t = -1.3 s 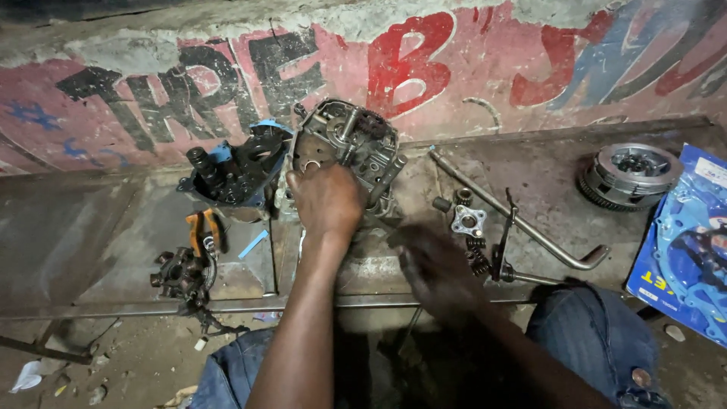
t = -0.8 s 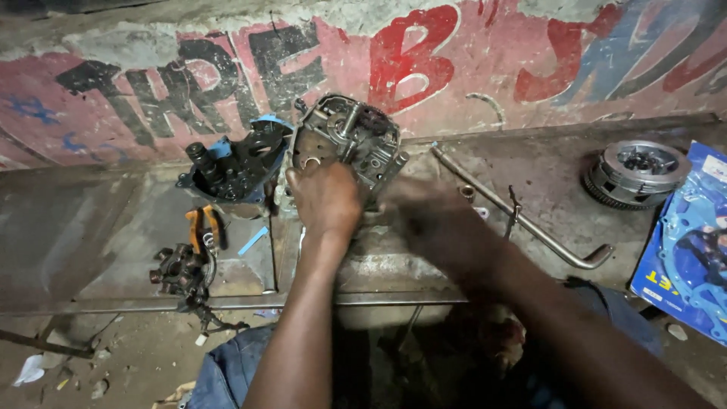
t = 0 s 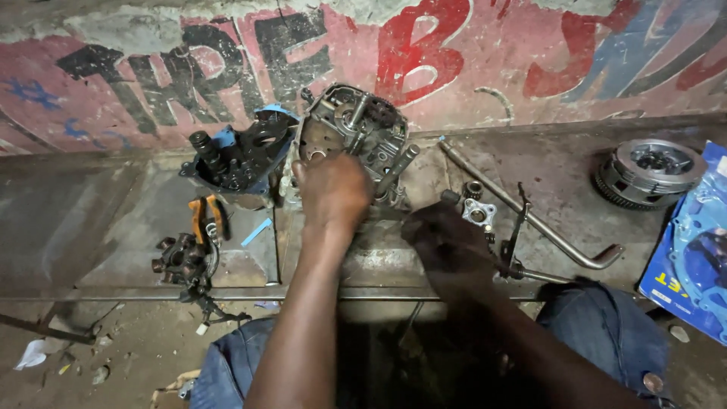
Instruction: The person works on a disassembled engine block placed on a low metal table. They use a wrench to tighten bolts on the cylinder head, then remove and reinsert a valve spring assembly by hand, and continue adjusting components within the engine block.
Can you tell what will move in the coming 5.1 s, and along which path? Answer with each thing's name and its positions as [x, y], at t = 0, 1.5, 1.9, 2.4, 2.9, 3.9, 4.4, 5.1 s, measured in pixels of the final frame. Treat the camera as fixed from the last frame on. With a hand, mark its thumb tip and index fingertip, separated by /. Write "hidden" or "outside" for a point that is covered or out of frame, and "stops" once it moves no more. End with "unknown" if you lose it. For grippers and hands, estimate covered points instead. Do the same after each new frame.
long straight metal rod tool: [400, 223] [411, 218] [454, 176] [409, 182] [405, 180] [402, 181] [407, 176] [408, 187]
left hand: [354, 181]/[355, 186] [356, 181]/[354, 186] [352, 179]/[356, 182] [351, 180]/[355, 184] [353, 176]/[352, 181] [354, 186]/[353, 187] [373, 204]/[360, 190] [368, 195]/[359, 182]
right hand: [411, 234]/[406, 227] [429, 198]/[431, 210] [442, 154]/[441, 171] [403, 192]/[398, 181] [412, 199]/[397, 181] [391, 196]/[399, 184] stops

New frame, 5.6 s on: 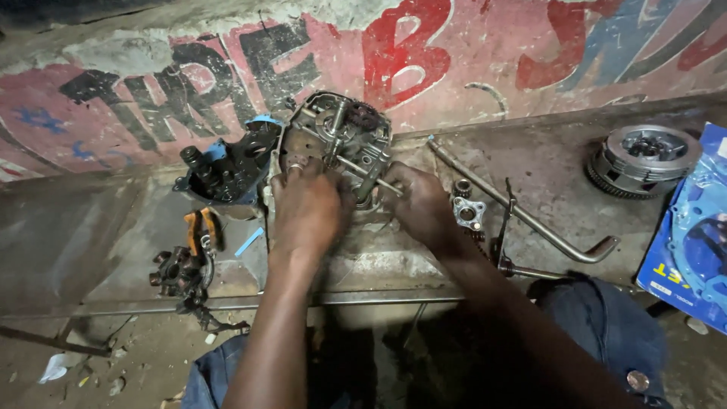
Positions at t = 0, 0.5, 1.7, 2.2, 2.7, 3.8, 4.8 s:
long straight metal rod tool: [390, 187] [389, 190] [388, 179] [410, 164] [444, 149] [419, 220] [415, 212]
left hand: [350, 203]/[343, 191] [346, 229]/[345, 202] [354, 230]/[352, 195] [364, 224]/[349, 187] stops
right hand: [381, 200]/[382, 189] [383, 193]/[384, 194] [385, 186]/[381, 176] [392, 164]/[394, 168] [419, 139]/[424, 141] [415, 220]/[411, 229] [414, 218]/[414, 219]

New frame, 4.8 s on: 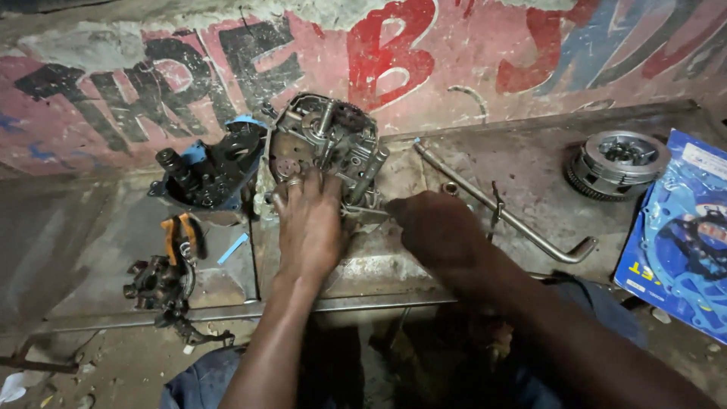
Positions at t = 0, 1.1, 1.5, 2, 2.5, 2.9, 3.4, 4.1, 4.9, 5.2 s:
long straight metal rod tool: [407, 216] [416, 223] [454, 156] [450, 180] [448, 158] [421, 126] [395, 176] [383, 191] [382, 192] [390, 186]
right hand: [406, 222]/[406, 223] [406, 224]/[390, 223] [451, 176]/[446, 168] [433, 188]/[437, 189] [428, 165]/[432, 155] [391, 157]/[393, 127] [359, 194]/[351, 159] [348, 200]/[348, 183] [373, 206]/[366, 190] [364, 204]/[352, 190]

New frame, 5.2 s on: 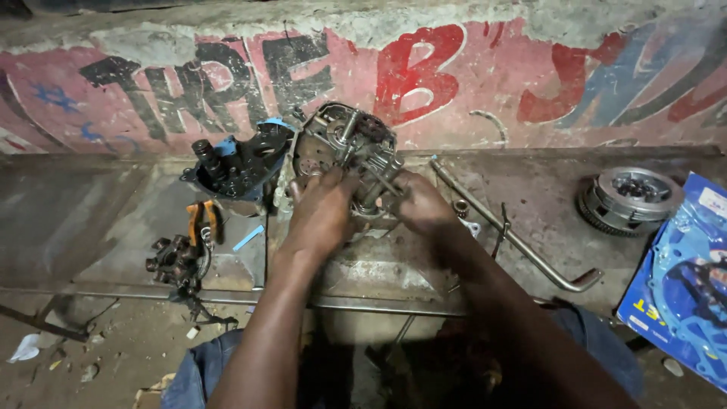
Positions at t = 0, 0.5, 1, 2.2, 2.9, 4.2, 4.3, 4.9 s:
long straight metal rod tool: [402, 194] [401, 199] [415, 199] [461, 171] [442, 132] [447, 156] [435, 161] [426, 159]
left hand: [358, 226]/[355, 195] [352, 223]/[353, 197] [360, 231]/[357, 196] [362, 230]/[364, 200] [356, 227]/[365, 197] [381, 226]/[366, 191] [375, 224]/[364, 189] [383, 232]/[359, 187]
right hand: [377, 208]/[367, 195] [391, 208]/[364, 193] [401, 213]/[390, 194] [429, 160]/[425, 154] [481, 108]/[440, 128] [464, 145]/[434, 165] [451, 145]/[424, 167] [467, 139]/[429, 166]

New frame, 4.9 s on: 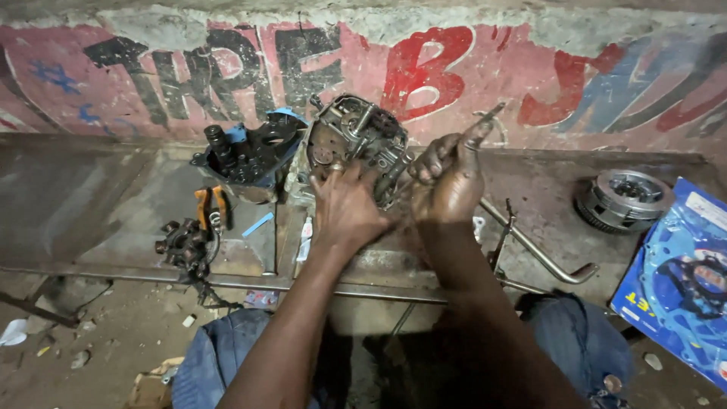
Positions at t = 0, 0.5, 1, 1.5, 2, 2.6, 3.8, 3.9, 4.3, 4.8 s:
engine crankcase with protruding shafts: [353, 150] [347, 151] [350, 148] [353, 151] [345, 157] [331, 160] [358, 157] stops
long straight metal rod tool: [449, 150] [486, 137] [402, 203] [400, 199] [394, 205] [379, 211] [419, 197] [417, 196] [418, 203] [473, 139]
left hand: [402, 219]/[379, 175] [394, 222]/[363, 168] [404, 217]/[351, 145] [398, 219]/[319, 167] [352, 219]/[316, 179] [300, 206]/[276, 186] [377, 214]/[326, 184] [384, 208]/[321, 178] [402, 210]/[314, 172] [404, 206]/[310, 168]
right hand: [490, 132]/[451, 157] [480, 129]/[475, 153] [384, 207]/[382, 210] [398, 199]/[386, 199] [393, 214]/[378, 201] [382, 219]/[366, 208] [391, 192]/[394, 190] [394, 193]/[395, 192] [407, 200]/[404, 193] [545, 89]/[499, 125]

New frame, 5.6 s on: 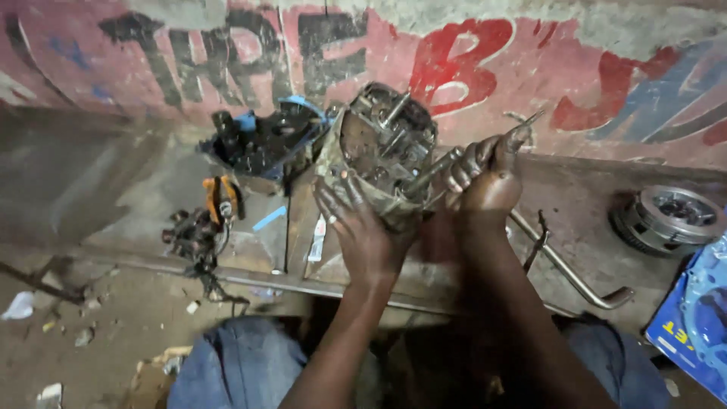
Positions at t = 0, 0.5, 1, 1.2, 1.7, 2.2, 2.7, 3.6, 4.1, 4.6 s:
engine crankcase with protruding shafts: [378, 151] [371, 150] [378, 151] [380, 151] [377, 147] [383, 148] [389, 138] [395, 136] [387, 137] [384, 134]
long straight metal rod tool: [483, 157] [473, 191] [482, 187] [472, 189] [451, 192] [439, 203] [441, 108] [518, 167] [504, 183] [512, 182]
left hand: [425, 214]/[348, 168] [356, 203]/[339, 173] [439, 212]/[344, 167] [444, 209]/[351, 172] [422, 210]/[355, 172] [419, 213]/[346, 168] [429, 221]/[369, 189] [417, 196]/[421, 186] [408, 186]/[417, 191] [431, 199]/[421, 175]
right hand: [513, 126]/[488, 160] [521, 176]/[497, 186] [518, 150]/[560, 129] [458, 207]/[459, 182] [443, 205]/[437, 199] [435, 220]/[430, 206] [439, 116]/[430, 146] [510, 179]/[503, 180] [482, 184]/[487, 192] [487, 190]/[482, 195]

